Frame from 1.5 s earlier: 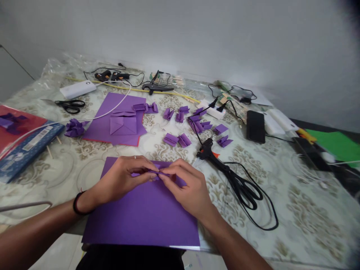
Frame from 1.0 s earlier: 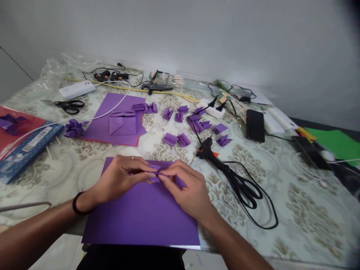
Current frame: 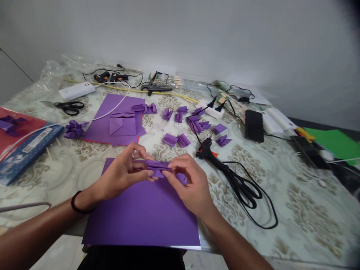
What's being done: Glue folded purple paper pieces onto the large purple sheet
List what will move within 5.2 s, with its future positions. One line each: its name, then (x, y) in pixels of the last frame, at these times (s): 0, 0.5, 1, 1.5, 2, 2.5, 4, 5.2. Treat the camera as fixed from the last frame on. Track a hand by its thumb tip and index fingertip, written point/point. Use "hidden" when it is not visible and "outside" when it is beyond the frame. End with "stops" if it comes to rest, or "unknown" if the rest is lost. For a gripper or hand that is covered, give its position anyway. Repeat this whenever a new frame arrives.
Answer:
folded purple paper piece: (158, 168) (156, 170) (155, 171) (158, 166) (159, 161) (156, 160) (153, 162) (155, 176)
left hand: (154, 172)/(145, 158) (156, 177)/(156, 167) (151, 166)/(153, 169) (152, 169)/(150, 172) (149, 168)/(153, 167) (151, 164)/(152, 167) (142, 163)/(140, 169) (154, 173)/(158, 174)
right hand: (166, 170)/(166, 168) (166, 172)/(157, 172) (164, 176)/(157, 180) (158, 171)/(166, 166) (164, 167)/(171, 158) (162, 167)/(162, 166) (160, 169)/(163, 177) (157, 174)/(157, 177)

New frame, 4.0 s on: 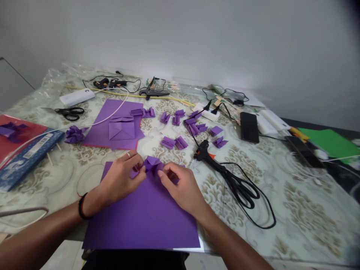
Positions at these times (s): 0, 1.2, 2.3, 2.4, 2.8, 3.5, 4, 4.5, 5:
folded purple paper piece: (152, 165) (154, 179) (152, 179) (152, 179) (152, 181) (155, 174) (154, 175) (156, 180) (153, 183)
left hand: (142, 166)/(140, 172) (154, 176)/(157, 177) (153, 182)/(151, 187) (153, 182)/(150, 187) (152, 177)/(151, 186) (148, 171)/(153, 172) (150, 167)/(148, 178) (154, 175)/(156, 178) (153, 179)/(153, 182)
right hand: (159, 171)/(162, 179) (156, 177)/(156, 180) (154, 180)/(154, 184) (154, 180)/(155, 185) (156, 185)/(153, 178) (156, 181)/(156, 167) (158, 177)/(156, 171) (160, 171)/(159, 177) (155, 177)/(157, 184)

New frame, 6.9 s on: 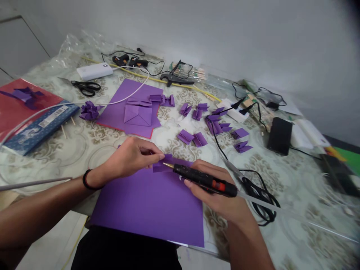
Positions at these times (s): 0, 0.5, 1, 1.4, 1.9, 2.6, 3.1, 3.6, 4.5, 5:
folded purple paper piece: (163, 163) (162, 165) (162, 164) (161, 162) (161, 161) (162, 159) (165, 165) (172, 172) stops
black hot glue gun with orange trigger: (202, 180) (191, 179) (192, 179) (197, 178) (199, 175) (207, 159) (226, 159) (229, 160) stops
left hand: (162, 156)/(161, 162) (161, 158)/(162, 164) (162, 157)/(161, 163) (161, 156)/(160, 163) (159, 155)/(160, 161) (160, 153)/(159, 159) (163, 159)/(164, 164) (167, 166)/(173, 169) (168, 169)/(172, 164) (167, 168)/(171, 168)
right hand: (184, 178)/(192, 186) (177, 176)/(185, 187) (179, 176)/(189, 187) (183, 175)/(194, 186) (185, 174)/(189, 180) (201, 164)/(205, 163) (234, 159)/(233, 155) (184, 163)/(172, 169) (175, 170)/(172, 169) (172, 170)/(174, 172)

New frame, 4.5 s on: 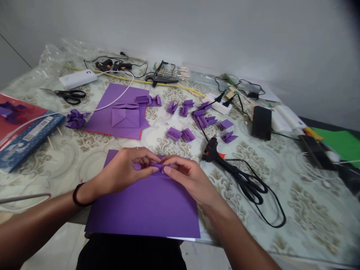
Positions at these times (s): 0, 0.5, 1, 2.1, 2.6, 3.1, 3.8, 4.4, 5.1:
folded purple paper piece: (159, 167) (160, 168) (159, 167) (161, 166) (156, 170) (154, 167) (153, 172) (155, 173) (159, 164)
left hand: (157, 167)/(161, 163) (156, 167)/(160, 167) (156, 166)/(158, 168) (157, 167)/(161, 170) (153, 167)/(155, 168) (149, 159)/(149, 162) (146, 166)/(159, 165) (153, 165)/(157, 168) (152, 169)/(161, 174)
right hand: (163, 168)/(161, 167) (161, 168)/(163, 170) (161, 167)/(159, 169) (166, 165)/(162, 166) (161, 172)/(156, 173) (157, 175)/(152, 176) (156, 176)/(157, 178) (161, 172)/(162, 170) (166, 165)/(167, 160)

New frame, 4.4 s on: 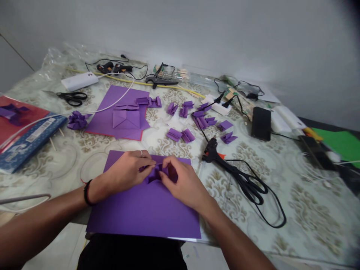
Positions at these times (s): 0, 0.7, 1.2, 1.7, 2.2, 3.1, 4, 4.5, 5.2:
folded purple paper piece: (156, 173) (159, 164) (163, 163) (164, 165) (164, 167) (162, 160) (160, 167) (163, 169) (160, 168)
left hand: (154, 166)/(158, 169) (152, 170)/(162, 175) (158, 170)/(160, 173) (158, 170)/(160, 176) (160, 174)/(167, 168) (158, 164)/(154, 164) (160, 164)/(152, 177) (165, 173)/(156, 185) (163, 177)/(157, 185)
right hand: (161, 173)/(163, 171) (167, 165)/(167, 160) (169, 159)/(172, 156) (167, 163)/(174, 176) (166, 161)/(175, 176) (164, 163)/(173, 174) (158, 170)/(170, 176) (166, 168)/(171, 175) (159, 174)/(168, 177)

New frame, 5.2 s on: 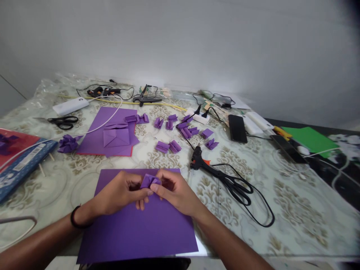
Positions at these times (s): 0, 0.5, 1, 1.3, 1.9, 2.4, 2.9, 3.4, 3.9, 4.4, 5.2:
folded purple paper piece: (150, 182) (150, 182) (150, 178) (148, 179) (158, 155) (155, 156) stops
folded purple paper piece: (162, 147) (162, 147) (162, 147) (162, 147) (162, 147) (164, 145) (160, 138) hidden hidden hidden (162, 145)
folded purple paper piece: (130, 119) (130, 119) (130, 119) (130, 119) (130, 119) (130, 119) (130, 119) (130, 119) (131, 120) (129, 151) (145, 174)
left hand: (153, 191)/(148, 200) (151, 187)/(143, 200) (150, 182)/(142, 195) (148, 181)/(137, 194) (142, 171)/(142, 180) (141, 173)/(141, 182) (139, 168)/(138, 178) (140, 167)/(140, 175) (130, 153)/(134, 158) (119, 146)/(119, 138) (139, 169)/(142, 171)
right hand: (147, 188)/(158, 190) (150, 186)/(160, 191) (152, 178)/(162, 189) (151, 178)/(159, 189) (163, 149)/(169, 161) (164, 146)/(162, 146) (165, 138)/(164, 142) (150, 135)/(148, 138) (124, 120)/(126, 116) (131, 150)/(129, 147) (152, 180)/(147, 174)

